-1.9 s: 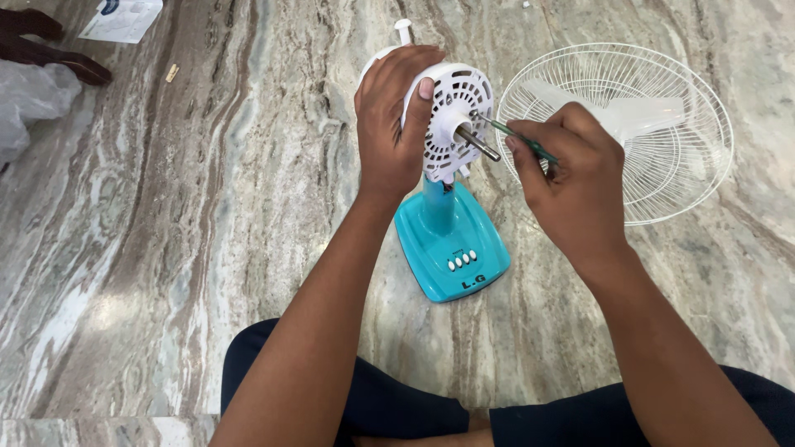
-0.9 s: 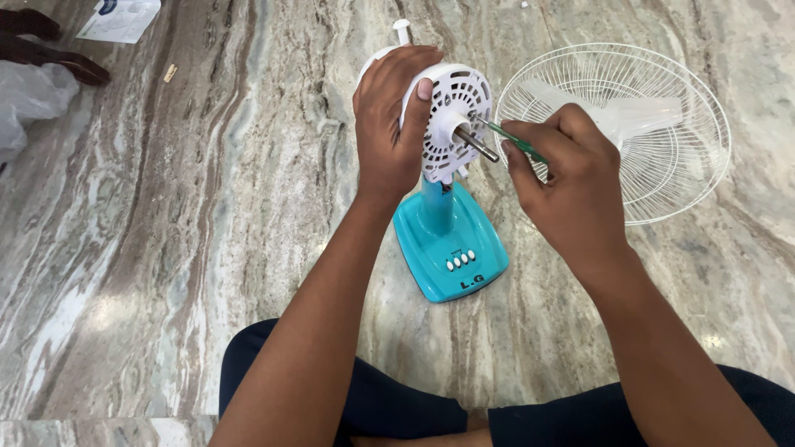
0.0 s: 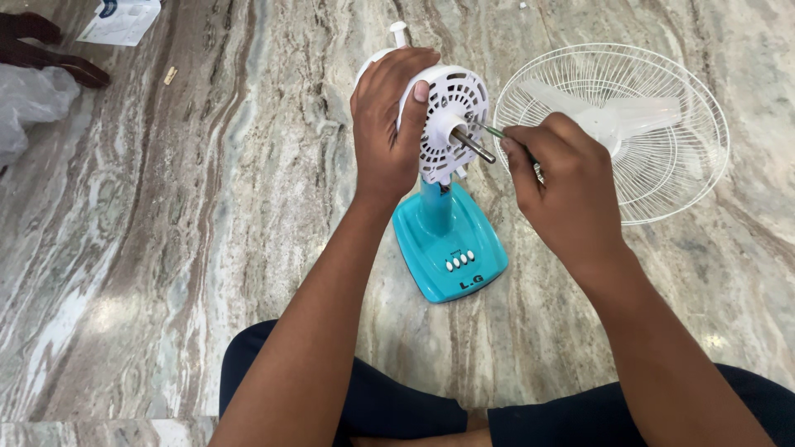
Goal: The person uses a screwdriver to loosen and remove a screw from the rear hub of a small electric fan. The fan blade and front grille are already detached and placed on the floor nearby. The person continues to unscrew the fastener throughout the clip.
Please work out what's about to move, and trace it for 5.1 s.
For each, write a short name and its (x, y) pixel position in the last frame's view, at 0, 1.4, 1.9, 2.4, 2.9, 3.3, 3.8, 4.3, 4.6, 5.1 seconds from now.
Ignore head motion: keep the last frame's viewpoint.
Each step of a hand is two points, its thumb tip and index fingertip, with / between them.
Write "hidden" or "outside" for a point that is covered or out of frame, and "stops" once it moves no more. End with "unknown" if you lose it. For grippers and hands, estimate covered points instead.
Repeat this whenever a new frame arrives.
left hand: (424, 84)/(433, 62) (423, 82)/(432, 62) (424, 83)/(433, 62) (421, 82)/(431, 63) (422, 81)/(431, 61) (421, 81)/(431, 61) (423, 78)/(433, 57) (468, 10)/(452, 10) (462, 28)/(452, 53) (464, 27)/(458, 50)

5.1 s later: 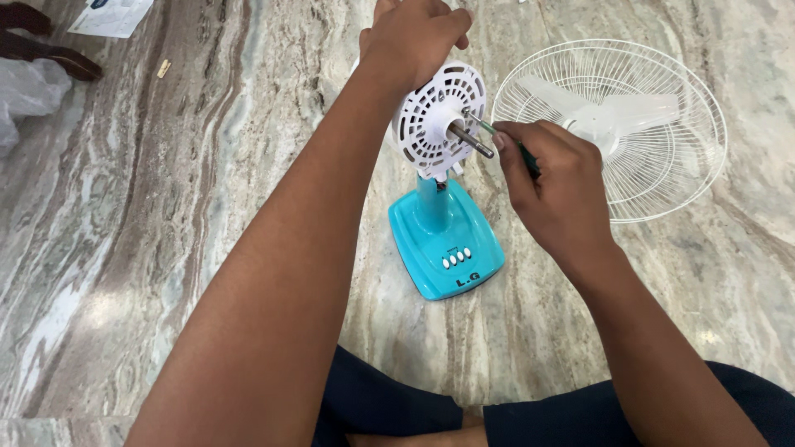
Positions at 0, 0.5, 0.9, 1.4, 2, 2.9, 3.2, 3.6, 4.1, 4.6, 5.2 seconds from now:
right hand: (495, 141)/(494, 128) (498, 147)/(493, 124) (499, 143)/(495, 125) (501, 142)/(502, 131) (496, 148)/(499, 130) (500, 148)/(498, 129) (496, 150)/(500, 128) (499, 147)/(496, 127) (498, 146)/(498, 133) (505, 134)/(514, 123) (507, 142)/(508, 128)

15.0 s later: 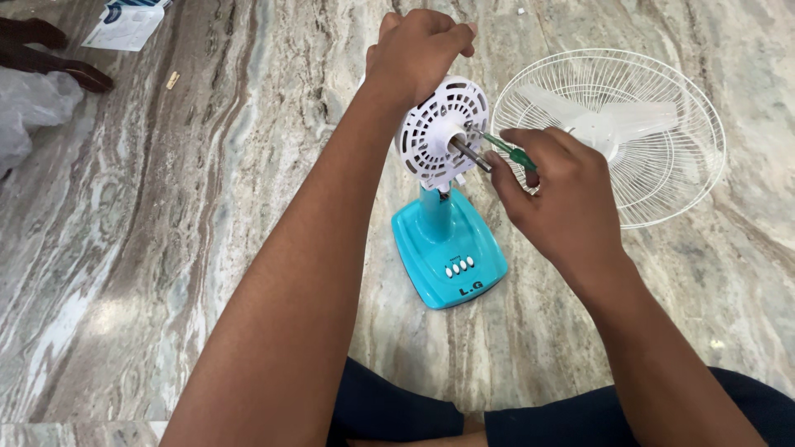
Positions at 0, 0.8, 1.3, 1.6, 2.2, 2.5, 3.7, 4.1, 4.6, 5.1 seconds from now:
left hand: (470, 33)/(463, 56) (481, 56)/(478, 85) (465, 77)/(478, 83) stops
right hand: (495, 163)/(504, 143) (508, 148)/(507, 141) (504, 150)/(510, 143) (504, 152)/(506, 141) (510, 155)/(505, 139) (502, 150)/(508, 142) (505, 153)/(508, 146) (505, 157)/(512, 149) (502, 162)/(506, 147) (508, 156)/(508, 139)

